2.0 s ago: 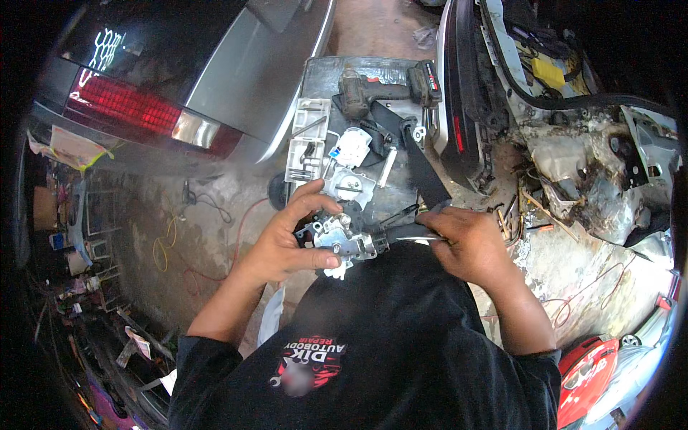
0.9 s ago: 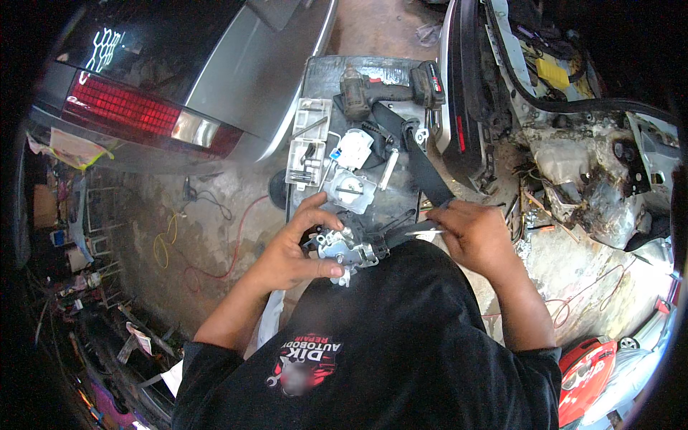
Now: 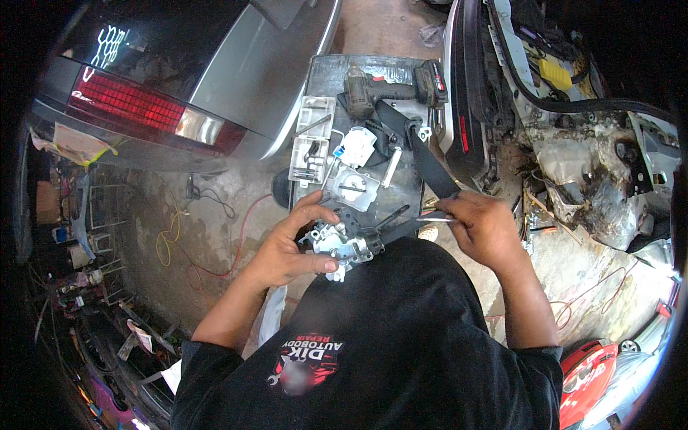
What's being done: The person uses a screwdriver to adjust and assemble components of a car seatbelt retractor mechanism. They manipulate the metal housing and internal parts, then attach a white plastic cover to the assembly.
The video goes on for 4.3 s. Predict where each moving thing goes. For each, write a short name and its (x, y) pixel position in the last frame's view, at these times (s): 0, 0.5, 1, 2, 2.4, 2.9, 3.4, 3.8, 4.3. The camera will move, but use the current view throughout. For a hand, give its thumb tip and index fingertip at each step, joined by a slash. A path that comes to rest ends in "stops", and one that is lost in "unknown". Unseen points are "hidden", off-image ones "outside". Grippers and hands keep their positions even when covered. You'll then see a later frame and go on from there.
metal seatbelt retractor: (343, 244) (335, 245) (322, 249) (324, 238) (330, 242) (335, 244) (331, 246) (332, 245) (336, 242)
black seatbelt strap: (436, 175) (438, 170) (440, 162) (424, 163) (424, 165) (426, 167) (445, 152) (428, 166) (421, 167)
yellow-handled screwdriver: (447, 220) (459, 207) (474, 182) (430, 199) (425, 207) (430, 212) (497, 162) (444, 202) (427, 214)
left hand: (335, 272)/(331, 217) (326, 270)/(321, 220) (314, 271)/(308, 224) (316, 257)/(319, 210) (322, 264)/(326, 212) (329, 268)/(330, 221) (325, 274)/(325, 226) (328, 273)/(333, 221) (334, 270)/(338, 221)
right hand: (453, 220)/(447, 205) (461, 211)/(453, 196) (473, 188)/(467, 176) (438, 203)/(431, 192) (431, 204)/(426, 197) (436, 212)/(429, 201) (491, 166)/(488, 159) (444, 205)/(437, 193) (432, 218)/(422, 203)

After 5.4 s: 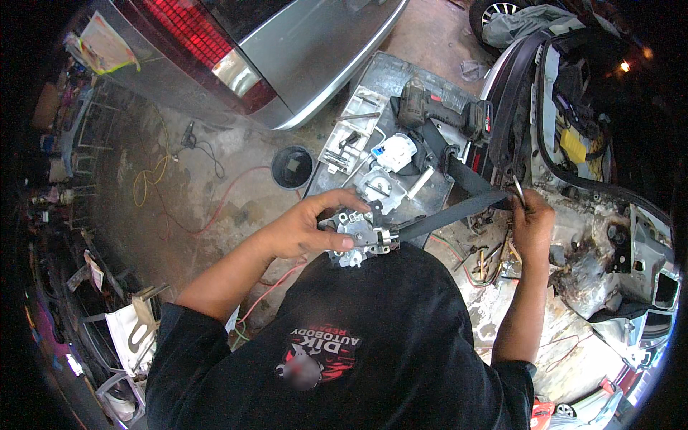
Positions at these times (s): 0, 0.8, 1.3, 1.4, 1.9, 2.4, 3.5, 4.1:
metal seatbelt retractor: (360, 233) (359, 217) (359, 206) (355, 202) (353, 227) (358, 240) (357, 248) (357, 248)
black seatbelt strap: (472, 182) (457, 187) (455, 174) (455, 173) (456, 181) (463, 188) (457, 202) (456, 205)
yellow-handled screwdriver: (520, 195) (445, 236) (448, 207) (443, 208) (435, 231) (448, 240) (444, 251) (446, 253)
left hand: (352, 250)/(365, 212) (349, 226)/(363, 186) (345, 218)/(358, 168) (343, 211)/(356, 168) (340, 240)/(359, 195) (348, 260)/(358, 198) (335, 273)/(355, 220) (336, 276)/(351, 226)
right hand: (515, 200)/(517, 193) (429, 237)/(430, 211) (447, 208)/(451, 204) (441, 209)/(446, 204) (434, 232)/(440, 224) (446, 239)/(453, 231) (445, 246)/(453, 238) (448, 250)/(456, 242)

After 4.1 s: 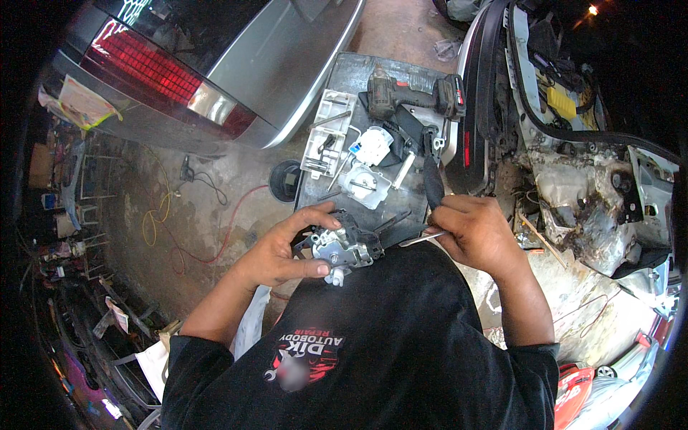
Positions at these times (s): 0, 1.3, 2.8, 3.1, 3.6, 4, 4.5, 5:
black seatbelt strap: (434, 185) (462, 156) (433, 185) (426, 186) (377, 142) stops
yellow-handled screwdriver: (435, 235) (497, 179) (435, 231) (458, 212) (436, 202) (425, 220) (414, 220) (415, 225)
small white plastic clip: hidden hidden hidden hidden (415, 179) (392, 202) (372, 217) (376, 221)
left hand: (327, 276)/(333, 226) (325, 273)/(334, 221) (322, 273)/(328, 227) (324, 273)/(332, 224) (327, 271)/(340, 217) (329, 262)/(341, 211) (339, 269)/(348, 215) (348, 265)/(357, 212)
right hand: (437, 232)/(442, 222) (492, 185)/(503, 178) (435, 229)/(439, 220) (436, 209)/(432, 194) (418, 183)/(400, 168) (395, 213)/(389, 205) (379, 226)/(380, 213) (383, 228)/(386, 215)

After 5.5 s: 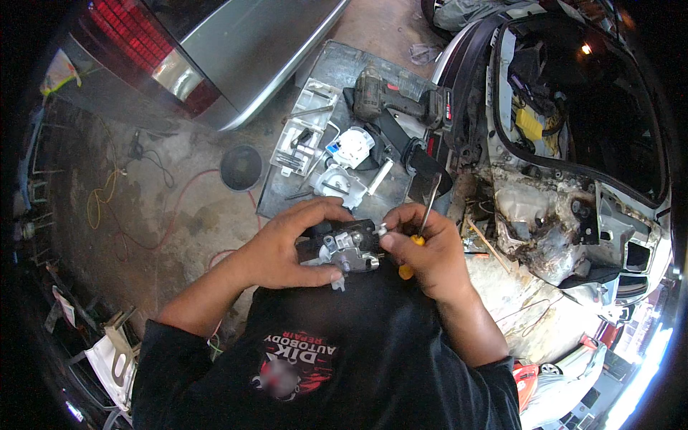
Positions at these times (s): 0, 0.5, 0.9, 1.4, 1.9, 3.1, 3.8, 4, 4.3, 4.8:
yellow-handled screwdriver: (418, 240) (433, 237) (432, 238) (429, 240) (424, 243) (415, 239) (412, 242) (410, 241) (403, 243) (395, 236)
small white plastic clip: (382, 229) (424, 210) (418, 219) (397, 237) (380, 235) (371, 241) (364, 239) stops
left hand: (334, 281)/(345, 220) (339, 279)/(347, 221) (339, 279)/(348, 220) (339, 281)/(351, 221) (337, 275)/(346, 218) (336, 270)/(345, 228) (336, 274)/(347, 229) (340, 273)/(350, 228) (339, 273)/(348, 227) (338, 266)/(349, 223)
right hand: (381, 241)/(385, 228) (436, 215)/(420, 194) (430, 217)/(419, 202) (401, 235)/(401, 221) (386, 238)/(387, 231) (377, 245)/(380, 234) (379, 246)/(380, 236) (376, 248)/(376, 234) (373, 246)/(378, 234) (375, 238)/(378, 227)

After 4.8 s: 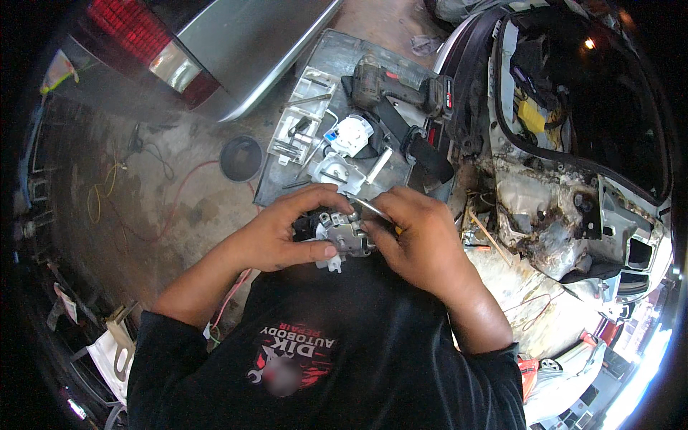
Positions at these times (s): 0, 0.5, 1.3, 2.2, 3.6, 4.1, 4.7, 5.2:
yellow-handled screwdriver: (393, 225) (408, 229) (399, 242) (425, 227) (410, 231) (414, 224) (415, 231) (406, 230)
small white plastic clip: (361, 226) (364, 224) hidden (396, 218) (376, 227) (383, 224) (386, 226) (367, 232)
right hand: (373, 227)/(376, 215) (382, 231)/(378, 218) (380, 245)/(377, 230) (400, 225)/(392, 215) (386, 231)/(385, 221) (388, 228)/(383, 219) (394, 234)/(380, 219) (381, 235)/(377, 225)

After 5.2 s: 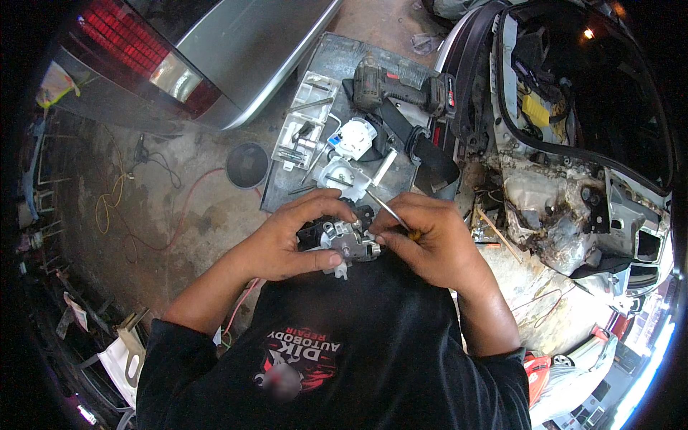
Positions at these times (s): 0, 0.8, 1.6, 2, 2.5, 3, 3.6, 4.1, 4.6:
metal seatbelt retractor: (345, 240) (345, 239) (339, 232) (336, 227) (341, 232) (336, 258) (338, 251) stops
yellow-handled screwdriver: (412, 232) (400, 225) (398, 219) (390, 207) (402, 210) (411, 163) (412, 169) (417, 190) (426, 191)
small white plastic clip: (372, 235) hidden (364, 221) (367, 216) (371, 212) hidden hidden hidden hidden
long chrome socket: (384, 168) (384, 168) (384, 168) (384, 168) (384, 168) (385, 165) (390, 155) (395, 167) (412, 161)
left hand: (341, 263)/(348, 219) (342, 262)/(350, 218) (328, 251)/(337, 202) (314, 231)/(331, 195) (325, 241)/(338, 200) (327, 279)/(345, 242) (331, 272)/(347, 233) stops
right hand: (386, 238)/(383, 229) (382, 232)/(390, 225) (385, 229)/(380, 215) (383, 224)/(384, 209) (387, 219)/(390, 204) (407, 181)/(400, 161) (395, 170)/(395, 161) (395, 174)/(386, 166) (428, 151)/(404, 157)

